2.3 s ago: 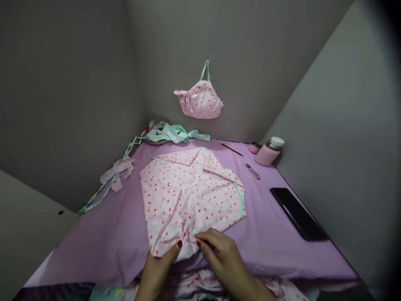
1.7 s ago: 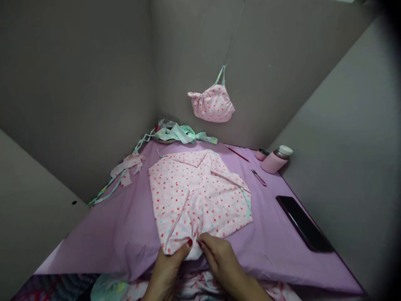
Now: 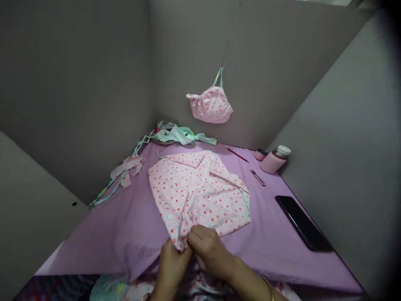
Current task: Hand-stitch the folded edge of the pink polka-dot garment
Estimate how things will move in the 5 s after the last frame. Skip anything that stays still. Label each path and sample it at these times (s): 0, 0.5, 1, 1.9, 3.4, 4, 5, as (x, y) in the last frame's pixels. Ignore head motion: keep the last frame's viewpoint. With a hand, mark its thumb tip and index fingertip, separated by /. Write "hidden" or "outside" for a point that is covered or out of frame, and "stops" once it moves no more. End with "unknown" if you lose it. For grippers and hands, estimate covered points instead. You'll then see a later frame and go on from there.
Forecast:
pink polka-dot garment: (197, 196) (194, 198) (196, 200) (198, 199) (196, 199) (197, 198) (201, 205)
sewing needle with thread: hidden (244, 186) (274, 171) (244, 175) (285, 132) hidden hidden
left hand: (190, 241)/(190, 245) (191, 239)/(190, 233) (189, 238)/(185, 230) (190, 238)/(184, 228) (187, 237)/(180, 228) (185, 233)/(174, 221) (177, 257)/(174, 248)
right hand: (193, 243)/(189, 249) (250, 183)/(251, 188) (271, 174)/(262, 177) (247, 175)/(246, 179) (281, 138)/(279, 134) (243, 227)/(236, 222) (229, 257)/(213, 243)

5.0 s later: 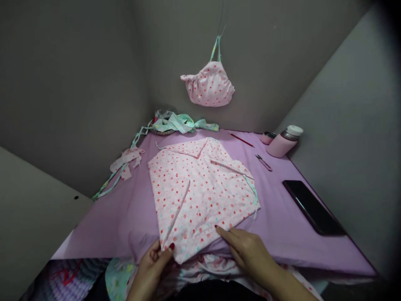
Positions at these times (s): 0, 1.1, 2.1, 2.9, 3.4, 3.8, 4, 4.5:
sewing needle with thread: hidden (199, 229) (191, 236) stops
right hand: (230, 243)/(213, 229) (205, 232)/(199, 234) (201, 241)/(192, 246) (201, 242)/(197, 252) (202, 241)/(197, 251) (200, 242)/(195, 253) (200, 243)/(193, 250) (199, 242)/(196, 254)

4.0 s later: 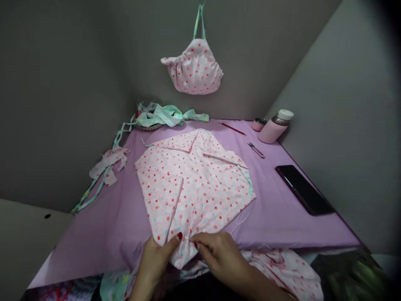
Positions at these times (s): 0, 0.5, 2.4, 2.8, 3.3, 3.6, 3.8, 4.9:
right hand: (200, 245)/(192, 253) (199, 244)/(195, 256) (195, 241)/(187, 246) (194, 240)/(188, 246) (195, 240)/(186, 244) (194, 239)/(186, 244) (193, 239)/(187, 245) (191, 239)/(187, 247)

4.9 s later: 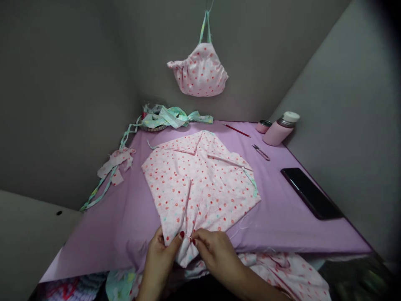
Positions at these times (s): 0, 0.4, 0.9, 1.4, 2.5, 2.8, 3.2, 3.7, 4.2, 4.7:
sewing needle with thread: (190, 237) (190, 237) (190, 236) (190, 237) (189, 238) (188, 237) (188, 236) (190, 234) (186, 232) (191, 209)
right hand: (196, 239)/(192, 247) (197, 239)/(191, 245) (196, 238)/(189, 243) (196, 239)/(191, 246) (195, 241)/(192, 247) (194, 239)/(189, 246) (194, 238)/(188, 244) (198, 238)/(193, 240) (193, 238)/(186, 234) (183, 231)/(179, 233)

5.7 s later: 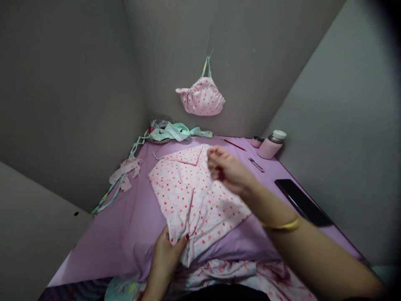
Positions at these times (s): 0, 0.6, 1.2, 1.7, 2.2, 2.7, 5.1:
sewing needle with thread: (209, 153) (212, 153) (215, 153) (231, 123) (247, 117) hidden (289, 112)

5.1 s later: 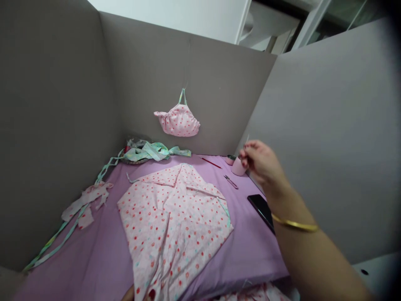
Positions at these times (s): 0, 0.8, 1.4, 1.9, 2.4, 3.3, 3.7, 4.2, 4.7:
pink polka-dot garment: hidden hidden (178, 225) (179, 227) (178, 225) (185, 216) (190, 212) (183, 200) (176, 204)
right hand: (244, 149)/(244, 147) (213, 194)/(214, 189) (226, 220)/(232, 227) (221, 240)/(226, 228) (228, 222)/(230, 220) (234, 201)/(234, 200) (238, 198)/(240, 196) (208, 165)/(210, 169) (222, 184)/(220, 187)

